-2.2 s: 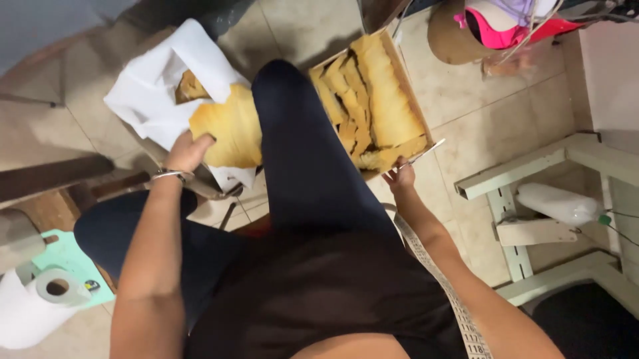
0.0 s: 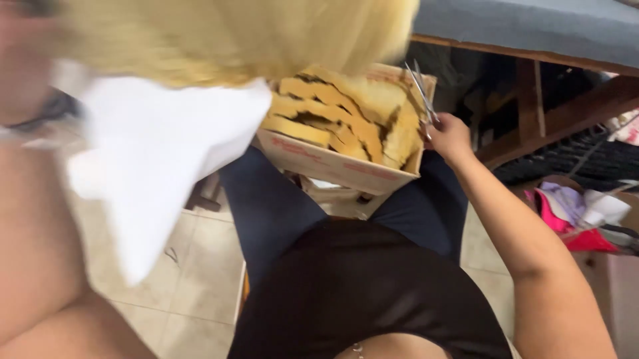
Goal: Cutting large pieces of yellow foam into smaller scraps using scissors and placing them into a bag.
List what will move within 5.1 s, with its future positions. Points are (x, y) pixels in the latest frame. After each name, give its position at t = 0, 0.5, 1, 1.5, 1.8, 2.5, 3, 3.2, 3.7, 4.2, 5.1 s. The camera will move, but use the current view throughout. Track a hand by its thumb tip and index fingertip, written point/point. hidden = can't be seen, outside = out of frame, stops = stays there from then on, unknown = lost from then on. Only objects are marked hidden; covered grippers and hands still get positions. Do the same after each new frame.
large yellow foam sheet: hidden (277, 181) (245, 194) (299, 142) (323, 136) (304, 130) (311, 147) (306, 143) (298, 143) (291, 128) (321, 46)
white fabric bag: hidden (274, 66) (276, 95) (401, 79) (400, 78) (362, 67) (348, 83) (347, 70) (358, 46) (354, 38) (345, 1)
metal scissors: (424, 100) (520, 71) (389, 44) (584, 82) (579, 72) (340, 88) (335, 117) (333, 114) (401, 91) (452, 90) (507, 62)
cardboard box of foam pieces: (344, 128) (272, 69) stops
right hand: (423, 125)/(423, 125) (465, 75)/(470, 79) (381, 45)/(391, 41) (554, 73)/(549, 61) (542, 69)/(569, 57) (343, 108)/(324, 79) (334, 145)/(321, 133) (340, 125)/(325, 105) (406, 114)/(391, 92) (446, 101)/(434, 91) (498, 106)/(466, 106)

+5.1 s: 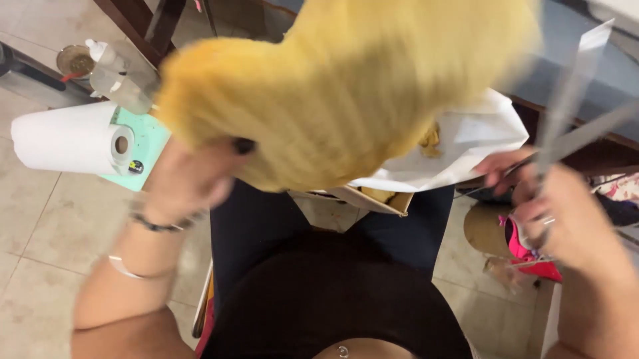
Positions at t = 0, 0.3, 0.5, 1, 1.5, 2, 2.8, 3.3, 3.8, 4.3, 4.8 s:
large yellow foam sheet: (344, 90) (358, 151) (349, 157) (360, 177) (342, 174) (351, 190) (348, 190) (353, 190) (348, 181) (354, 212) (347, 192)
metal scissors: (551, 155) (450, 212) (435, 211) (441, 227) (432, 197) (444, 193) (440, 181) (456, 185) (443, 178) (449, 184) (465, 167)
left hand: (235, 173)/(250, 153) (302, 189)/(313, 179) (297, 200)/(309, 191) (310, 220)/(323, 210) (296, 198)/(310, 181) (300, 216)/(309, 208) (299, 208)/(311, 201) (300, 206)/(305, 202) (293, 193)/(302, 186) (303, 205)/(311, 195) (294, 189)/(307, 178)
right hand: (531, 205)/(490, 183) (443, 244)/(422, 215) (416, 246)/(415, 209) (423, 210)/(414, 242) (426, 204)/(429, 244) (431, 225)/(447, 220) (433, 211)/(451, 238) (450, 225)/(467, 205) (438, 208)/(456, 235) (446, 221)/(473, 215) (460, 209)/(485, 200)

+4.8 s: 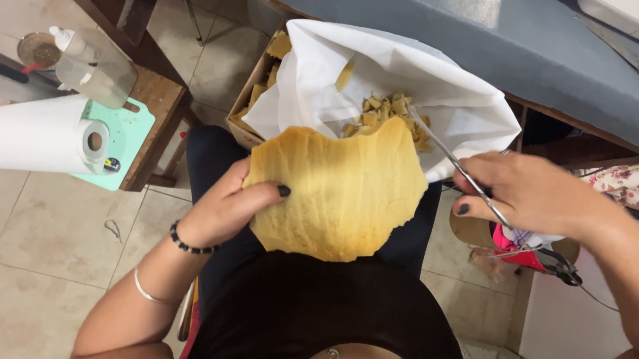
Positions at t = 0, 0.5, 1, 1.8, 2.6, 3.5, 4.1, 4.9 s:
large yellow foam sheet: (337, 192) (341, 182) (328, 176) (334, 167) (363, 149) (367, 143) (367, 160) (378, 151)
metal scissors: (457, 165) (441, 163) (456, 162) (455, 155) (487, 94) (472, 188) (419, 182) (423, 193)
left hand: (283, 191)/(296, 178) (283, 172)/(272, 174) (278, 165)/(280, 163) (286, 154)/(275, 158) (357, 254)/(425, 137) (322, 176)/(317, 174) (331, 180)/(332, 177) (361, 186)/(347, 200)
right hand: (453, 208)/(476, 197) (443, 204)/(469, 192) (461, 214)/(480, 184) (455, 188)/(474, 203) (421, 150)/(406, 138) (462, 222)/(445, 211) (414, 219)/(428, 234) (419, 229)/(428, 227)

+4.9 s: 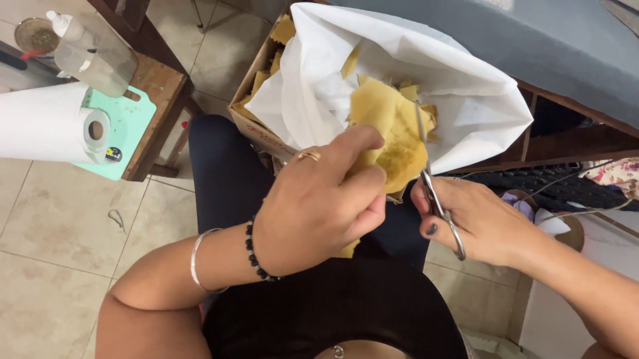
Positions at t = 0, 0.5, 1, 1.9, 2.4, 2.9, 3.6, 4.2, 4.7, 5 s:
large yellow foam sheet: (384, 140) (377, 134) (380, 150) (376, 162) (378, 161) (373, 172) (371, 166) (377, 162) (378, 154) (376, 156)
metal scissors: (429, 184) (434, 180) (434, 190) (446, 193) (428, 174) (450, 178) (460, 182) (441, 168) (434, 177) (432, 183)
left hand: (366, 176)/(351, 190) (354, 177)/(341, 175) (352, 189)/(340, 196) (341, 195)/(329, 200) (339, 188)/(334, 194) (332, 192)/(322, 194) (332, 183)/(327, 184) (334, 179)/(328, 179) (339, 175)/(333, 179) (338, 180)/(328, 184)
right hand: (425, 220)/(433, 219) (436, 208)/(442, 229) (423, 233)/(442, 219) (436, 227)/(454, 220) (424, 209)/(437, 227) (442, 227)/(464, 197) (454, 223)/(474, 200) (436, 208)/(455, 216) (430, 223)/(453, 213) (425, 220)/(438, 228)

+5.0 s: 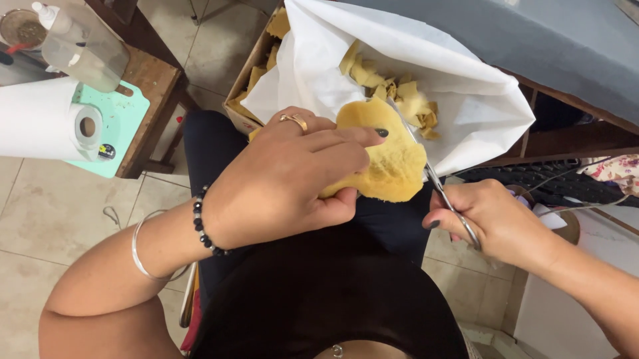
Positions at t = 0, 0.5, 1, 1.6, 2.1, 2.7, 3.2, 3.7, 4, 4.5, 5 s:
large yellow foam sheet: (379, 155) (377, 152) (377, 154) (375, 137) (356, 118) (375, 124) (394, 167) (392, 183) (350, 184) (356, 187) (340, 181)
metal scissors: (434, 179) (435, 191) (436, 181) (434, 187) (439, 186) (421, 192) (510, 181) (465, 163) (479, 176) (439, 174) (459, 169)
left hand: (339, 179)/(329, 183) (361, 173)/(345, 190) (352, 176)/(346, 189) (388, 165)/(390, 167) (352, 136)/(366, 156) (373, 146)/(384, 151) (393, 207)/(387, 193) (385, 223)/(391, 164) (355, 185)/(355, 132) (369, 170)/(391, 126) (371, 171)/(372, 113)
right hand: (427, 218)/(440, 226) (431, 231)/(444, 220) (426, 220)/(439, 240) (432, 222)/(434, 226) (437, 219)/(438, 236) (422, 202)/(425, 240) (451, 224)/(434, 156) (406, 174)/(407, 152) (444, 230)/(434, 185) (423, 227)/(446, 210) (447, 214)/(467, 206)

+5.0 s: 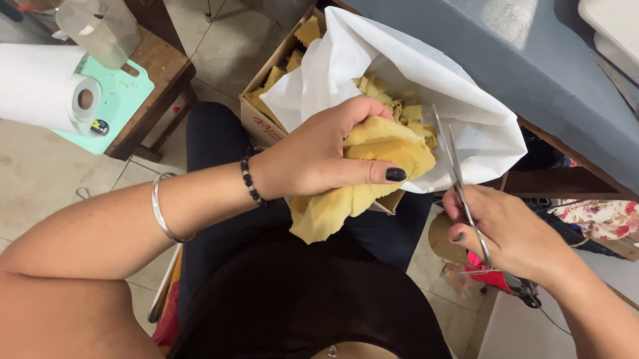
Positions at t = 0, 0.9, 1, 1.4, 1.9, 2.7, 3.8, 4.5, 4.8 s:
large yellow foam sheet: (359, 179) (361, 193) (357, 198) (364, 195) (367, 198) (367, 205) (429, 105) (385, 150) (347, 160)
metal scissors: (458, 187) (437, 190) (435, 193) (440, 189) (446, 194) (443, 194) (479, 161) (540, 147) (420, 214)
left hand: (395, 171)/(394, 123) (402, 163)/(405, 150) (400, 169)/(407, 156) (405, 161)/(411, 152) (406, 182)/(415, 146) (415, 210)/(409, 167) (466, 173)/(445, 24) (361, 178)/(367, 132) (321, 180)/(331, 154)
right hand: (445, 228)/(461, 224) (427, 227)/(437, 236) (430, 234)/(447, 234) (433, 226)/(445, 229) (437, 244)/(470, 198) (442, 242)/(469, 191) (491, 214)/(456, 220) (500, 192)/(458, 155) (406, 255)/(399, 221)

